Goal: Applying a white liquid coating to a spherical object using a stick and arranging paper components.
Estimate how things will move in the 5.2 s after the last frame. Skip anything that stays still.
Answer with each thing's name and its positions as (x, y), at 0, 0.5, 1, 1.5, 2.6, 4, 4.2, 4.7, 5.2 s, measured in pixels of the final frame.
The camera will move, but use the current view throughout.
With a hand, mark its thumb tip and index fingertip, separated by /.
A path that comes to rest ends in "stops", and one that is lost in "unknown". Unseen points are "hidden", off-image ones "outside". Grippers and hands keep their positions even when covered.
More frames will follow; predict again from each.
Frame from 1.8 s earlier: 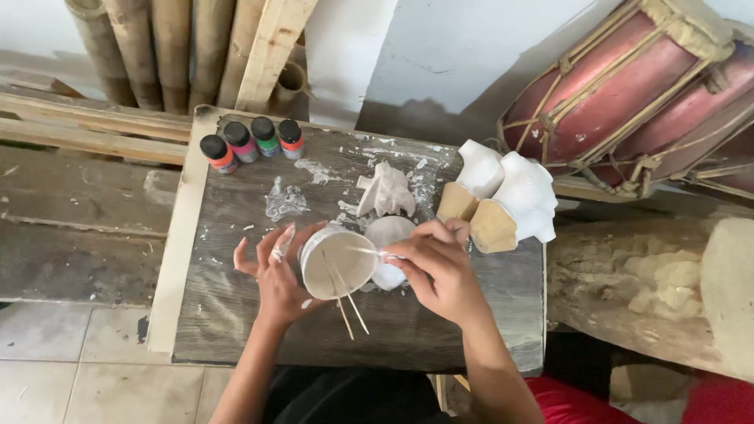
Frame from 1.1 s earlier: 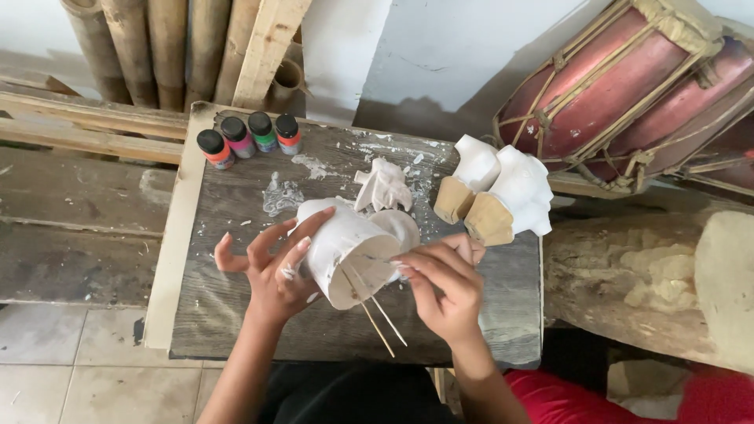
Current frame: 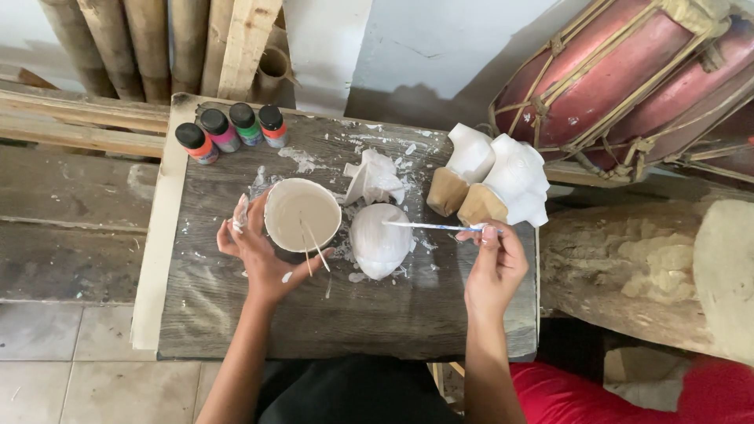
thin paintbrush: (438, 226) (440, 237) (437, 250) (433, 246) (441, 242) (451, 236) (446, 236) (452, 243) (443, 262)
left hand: (332, 253)/(266, 198) (338, 287)/(274, 275) (339, 289)/(313, 276) (353, 296)/(345, 276) (351, 290)/(342, 268) (353, 291)/(344, 263) (352, 290)/(342, 266) (349, 291)/(339, 268) (344, 292)/(338, 267)
right hand: (490, 228)/(479, 224) (493, 242)/(483, 238) (487, 250)/(476, 248) (482, 247)/(468, 245) (492, 239)/(483, 234) (503, 241)/(496, 236) (495, 241)/(487, 238) (499, 249)/(491, 244) (496, 273)/(486, 271)

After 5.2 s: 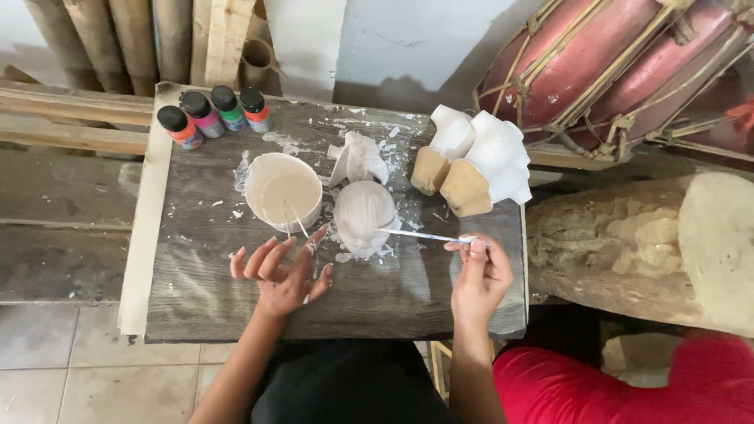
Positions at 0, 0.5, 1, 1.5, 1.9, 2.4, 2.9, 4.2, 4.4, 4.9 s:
thin paintbrush: (426, 236) (363, 250) (350, 262) (362, 217) (290, 182) (337, 196) (384, 210) (341, 256) (342, 252) (336, 253)
left hand: (329, 267)/(322, 243) (330, 265)/(317, 244) (320, 265)/(308, 252) (316, 266)/(309, 253) (313, 264)/(309, 250) (311, 260)/(303, 249) (310, 261)/(302, 251) (298, 260)/(299, 251) (299, 260)/(299, 248) (305, 260)/(298, 250)
right hand: (479, 244)/(469, 242) (386, 275)/(373, 275) (359, 292)/(359, 287) (411, 233)/(385, 224) (296, 176)/(297, 180) (305, 188)/(296, 187) (446, 206)/(430, 205) (356, 282)/(349, 282) (358, 283)/(349, 276) (351, 289)/(336, 282)

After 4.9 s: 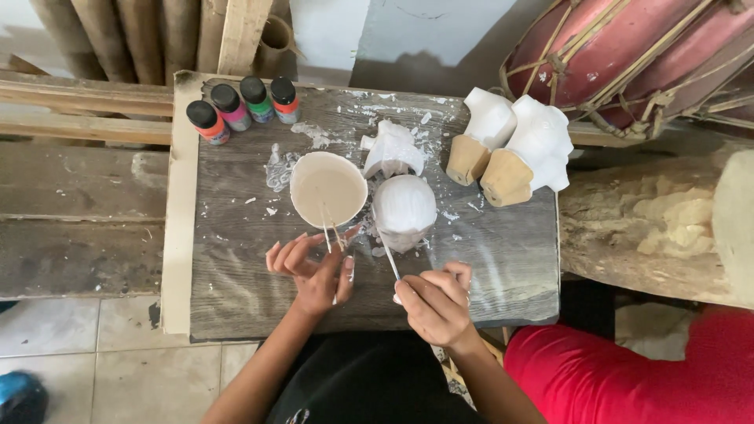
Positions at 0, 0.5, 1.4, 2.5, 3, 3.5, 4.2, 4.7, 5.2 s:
thin paintbrush: (391, 259) (411, 262) (391, 249) (434, 260) (428, 275) (451, 270) (460, 268) (458, 268) (468, 263)
left hand: (350, 261)/(341, 250) (345, 264)/(344, 250) (356, 264)/(348, 253) (350, 263)/(359, 238) (350, 268)/(348, 255) stops
right hand: (411, 297)/(392, 288) (438, 293)/(424, 285) (409, 280)/(393, 278) (473, 294)/(454, 288) (459, 301)/(445, 293) (478, 298)/(468, 286) (490, 293)/(475, 289) (487, 289)/(472, 287) (505, 286)/(489, 281)

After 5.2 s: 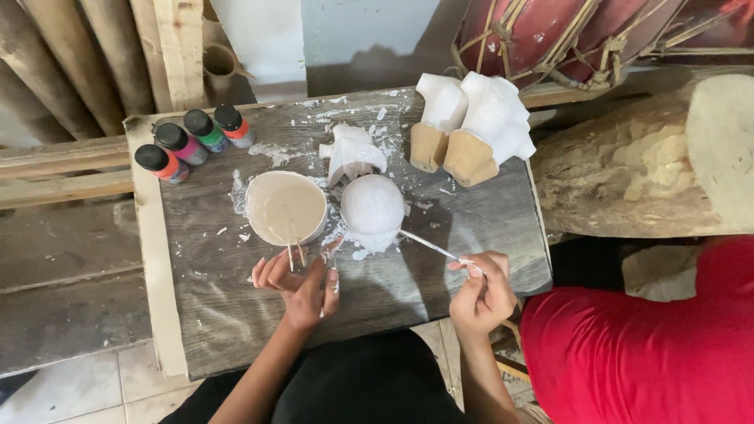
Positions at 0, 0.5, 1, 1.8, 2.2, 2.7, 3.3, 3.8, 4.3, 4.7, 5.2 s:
thin paintbrush: (436, 247) (434, 247) (429, 253) (394, 268) (373, 272) (372, 274) (384, 283) (412, 273) (415, 268) (425, 261) (461, 204)
left hand: (337, 273)/(326, 266) (336, 271)/(328, 263) (331, 271)/(335, 246) (330, 270)/(331, 252) (330, 271)/(325, 260) (328, 271)/(326, 256) (330, 271)/(327, 260) (331, 271)/(328, 258) (338, 273)/(329, 264) (334, 272)/(332, 259) (331, 268)/(335, 246)
right hand: (475, 263)/(460, 261) (474, 260)/(461, 260) (467, 269)/(455, 262) (429, 290)/(411, 286) (393, 300)/(384, 299) (388, 312)/(380, 304) (403, 317)/(390, 308) (442, 299)/(426, 293) (437, 286)/(423, 285) (453, 277)/(441, 268) (520, 211)/(505, 210)

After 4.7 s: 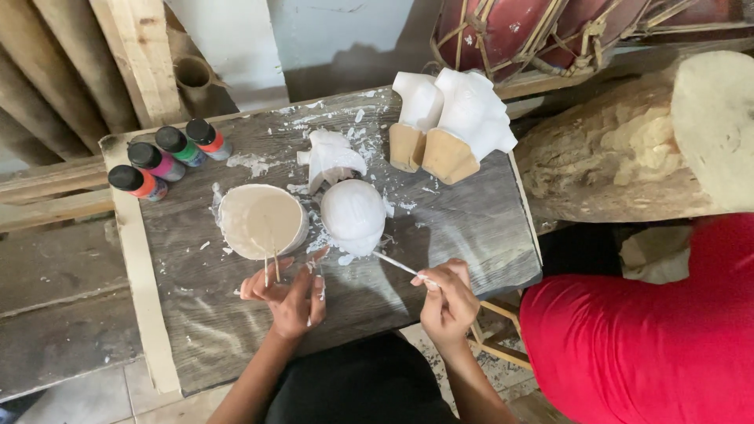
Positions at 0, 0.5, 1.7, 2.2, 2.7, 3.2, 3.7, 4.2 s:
thin paintbrush: (403, 267) (435, 208) (416, 191) (428, 242) (427, 230) (421, 207) (434, 228) (425, 244)
left hand: (316, 282)/(315, 268) (313, 278)/(316, 255) (307, 274)/(313, 250) (310, 274)/(315, 251) (312, 276)/(316, 252) (312, 276)/(313, 265) (310, 276)/(313, 267) (309, 275)/(314, 255)
right hand: (431, 282)/(420, 273) (493, 212)/(480, 211) (459, 201)/(447, 195) (474, 260)/(461, 252) (468, 251)/(457, 243) (464, 225)/(452, 219) (474, 252)/(467, 241) (468, 263)/(456, 257)

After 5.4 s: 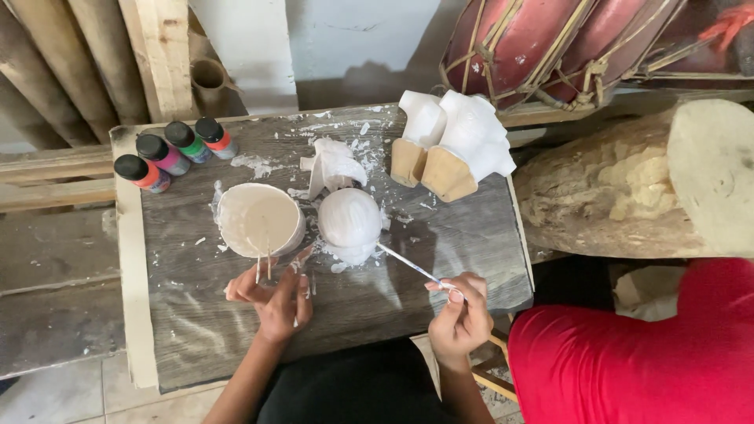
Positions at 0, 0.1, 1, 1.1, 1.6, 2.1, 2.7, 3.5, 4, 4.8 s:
thin paintbrush: (417, 267) (422, 244) (408, 251) (406, 225) (395, 269) (373, 217) (380, 243) (360, 213) (367, 269) (363, 276)
left hand: (304, 281)/(298, 275) (305, 280)/(299, 273) (297, 280)/(303, 256) (294, 280)/(299, 265) (296, 281)/(295, 272) (302, 279)/(293, 272) (299, 281)/(294, 270) (300, 281)/(293, 272) (300, 282)/(293, 273) (294, 279)/(299, 257)
right hand: (457, 288)/(442, 283) (463, 268)/(449, 261) (447, 280)/(439, 270) (442, 252)/(434, 239) (432, 301)/(421, 286) (402, 231)/(387, 229) (411, 269)/(396, 262) (392, 233)/(378, 229) (403, 295)/(386, 291) (399, 300)/(385, 296)

